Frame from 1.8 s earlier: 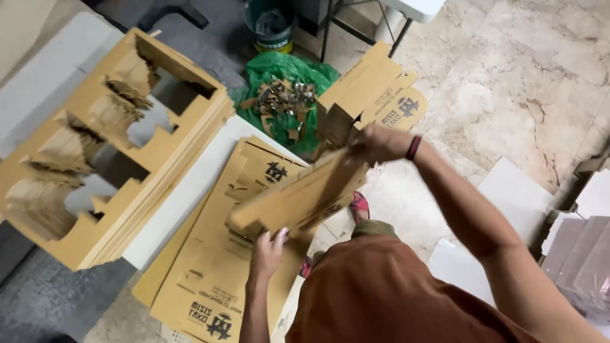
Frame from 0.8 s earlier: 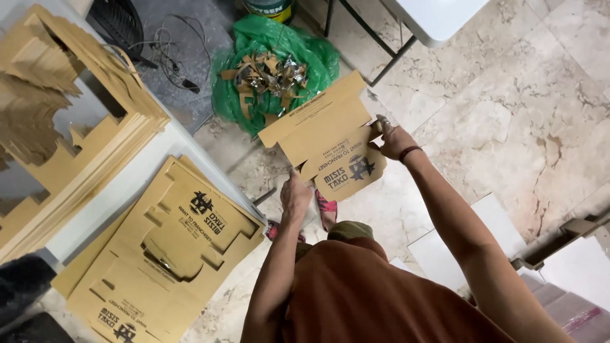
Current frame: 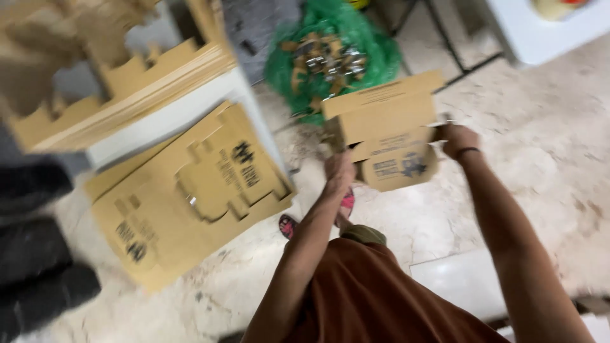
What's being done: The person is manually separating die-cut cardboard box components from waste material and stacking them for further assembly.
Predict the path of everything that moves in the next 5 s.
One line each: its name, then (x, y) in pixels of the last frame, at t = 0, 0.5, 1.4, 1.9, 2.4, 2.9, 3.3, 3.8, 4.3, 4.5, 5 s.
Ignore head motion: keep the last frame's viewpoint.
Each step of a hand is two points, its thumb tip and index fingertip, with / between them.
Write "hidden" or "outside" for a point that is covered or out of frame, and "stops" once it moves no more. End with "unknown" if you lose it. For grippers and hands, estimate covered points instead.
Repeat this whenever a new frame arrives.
cardboard cutout frame sheets: (191, 197) (191, 197) (184, 190) (176, 195) (179, 202) (192, 212) (190, 209) (191, 203) stops
bunch of die-cut cardboard box blanks: (143, 227) (143, 227) (138, 218) (134, 219) (137, 221) (160, 238) (159, 232) (159, 224) (154, 225) (160, 223) (163, 226)
left hand: (353, 163)/(353, 156) (180, 273)/(161, 291) (177, 231)/(149, 218) (194, 229)/(163, 211) (166, 241)/(172, 215) (182, 252)/(192, 228) (173, 249)/(190, 226) (192, 241)/(193, 212) (181, 240)/(190, 217) (172, 262)/(180, 229) (165, 256)/(182, 235)
right hand: (444, 143)/(445, 135) (298, 221)/(310, 218) (205, 230)/(217, 235) (174, 245)/(184, 256) (160, 255)/(182, 262) (183, 259)/(188, 262) (177, 260)/(177, 272) (185, 242)/(189, 251) (181, 252)/(184, 265) (160, 262)/(181, 264) (168, 267)/(189, 260)

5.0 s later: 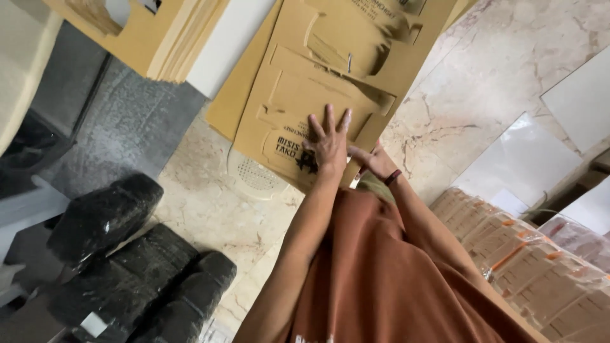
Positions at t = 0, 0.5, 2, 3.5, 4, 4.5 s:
cardboard cutout frame sheets: (338, 74) (335, 74) (344, 57) (332, 45) outside outside
left hand: (338, 147)/(348, 111) (335, 141)/(346, 113) (308, 173)/(298, 179) (257, 157)/(257, 156) (194, 147)/(182, 141) (94, 87)/(78, 79)
right hand: (349, 153)/(360, 144) (343, 140)/(352, 137) outside outside unknown

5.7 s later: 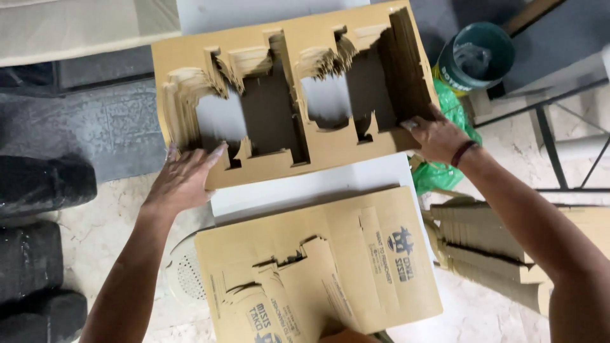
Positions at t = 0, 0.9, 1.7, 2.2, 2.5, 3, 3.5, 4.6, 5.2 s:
bunch of die-cut cardboard box blanks: (291, 300) (291, 300) (292, 320) (313, 328) outside (237, 321) (277, 309) (577, 248) (552, 253)
left hand: (213, 192)/(222, 148) (213, 276)/(174, 277) (291, 315)/(276, 280) (295, 306)/(290, 282) outside (208, 339)/(194, 325) outside/(230, 328) (520, 235)/(518, 208) (484, 221)/(508, 205)
right hand: (410, 151)/(407, 127) (381, 244)/(388, 236) outside outside outside (301, 321)/(304, 310) (350, 309)/(345, 279) outside (602, 217)/(603, 212)

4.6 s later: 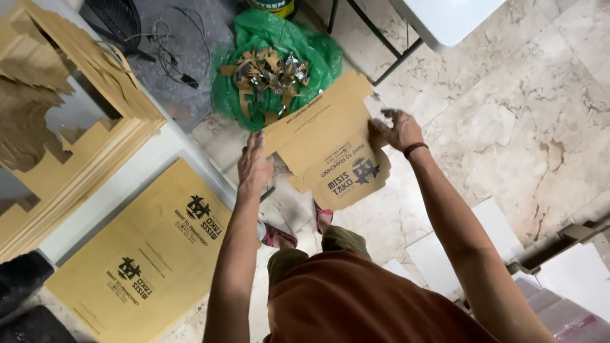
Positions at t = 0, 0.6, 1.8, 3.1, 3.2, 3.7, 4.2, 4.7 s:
bunch of die-cut cardboard box blanks: (326, 141) (321, 152) (329, 144) hidden hidden (240, 214) stops
batch of printed cardboard sheets: (152, 252) (152, 252) (152, 252) (172, 251) (167, 254) (137, 270) (134, 267) (139, 269)
left hand: (271, 157)/(262, 133) (252, 157)/(255, 134) (267, 148)/(276, 113) (135, 340)/(129, 336) outside/(124, 340) outside/(124, 342) outside outside
right hand: (374, 122)/(382, 112) (370, 90)/(369, 85) (370, 89)/(354, 80) (266, 221)/(284, 209) (264, 221)/(281, 213) (231, 235)/(253, 232) (239, 236)/(255, 224) (227, 238)/(236, 225)

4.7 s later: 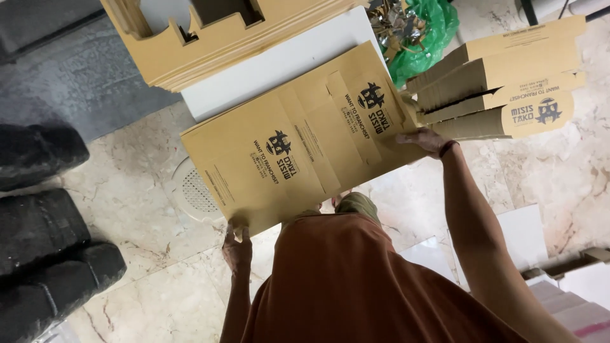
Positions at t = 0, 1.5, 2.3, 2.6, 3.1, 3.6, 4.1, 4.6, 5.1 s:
batch of printed cardboard sheets: (303, 141) (326, 181) (316, 173) (316, 182) (309, 180) (310, 169) (313, 162) (320, 152) (330, 144)
left hand: (246, 228)/(231, 221) (307, 230)/(307, 225) (239, 236)/(225, 229) (246, 243)/(215, 240) (211, 173)/(218, 163) (222, 199)/(207, 204) (243, 246)/(230, 239) (396, 143)/(354, 117) (372, 120)/(357, 86)
right hand: (399, 136)/(397, 130) (406, 191)/(404, 189) (403, 181)/(396, 176) (407, 178)/(405, 177) (400, 178)/(407, 177) (409, 172)/(405, 172) (401, 162)/(402, 165) (397, 161)/(401, 170) (404, 150)/(411, 161)

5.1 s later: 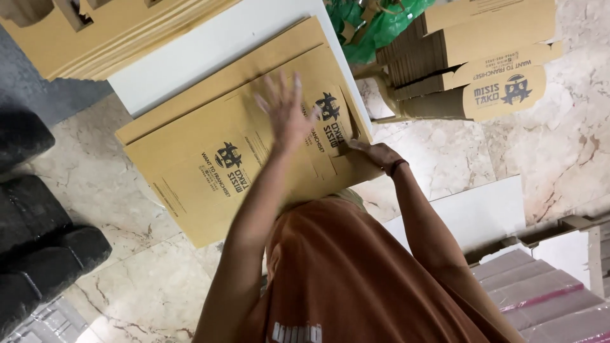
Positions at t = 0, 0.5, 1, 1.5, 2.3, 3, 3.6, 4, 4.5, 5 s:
batch of printed cardboard sheets: (255, 145) (253, 148) (246, 146) (248, 143) (250, 150) (254, 154) (260, 147) (258, 151) (269, 154) (274, 160)
left hand: (319, 107)/(297, 70) (310, 125)/(303, 86) (317, 156)/(334, 145) (317, 153)/(336, 144) (325, 134)/(336, 113) (322, 132)/(337, 113) (251, 130)/(244, 107) (217, 135)/(200, 106) (273, 173)/(309, 148) (271, 175)/(310, 147)
right hand: (351, 141)/(365, 149) (337, 147)/(355, 151) (328, 152)/(347, 154) (343, 148)/(356, 159) (318, 69)/(328, 79) (309, 81)/(322, 104) (371, 167)/(359, 166) (277, 197)/(275, 193) (274, 200)/(275, 195) (271, 202)/(274, 198)

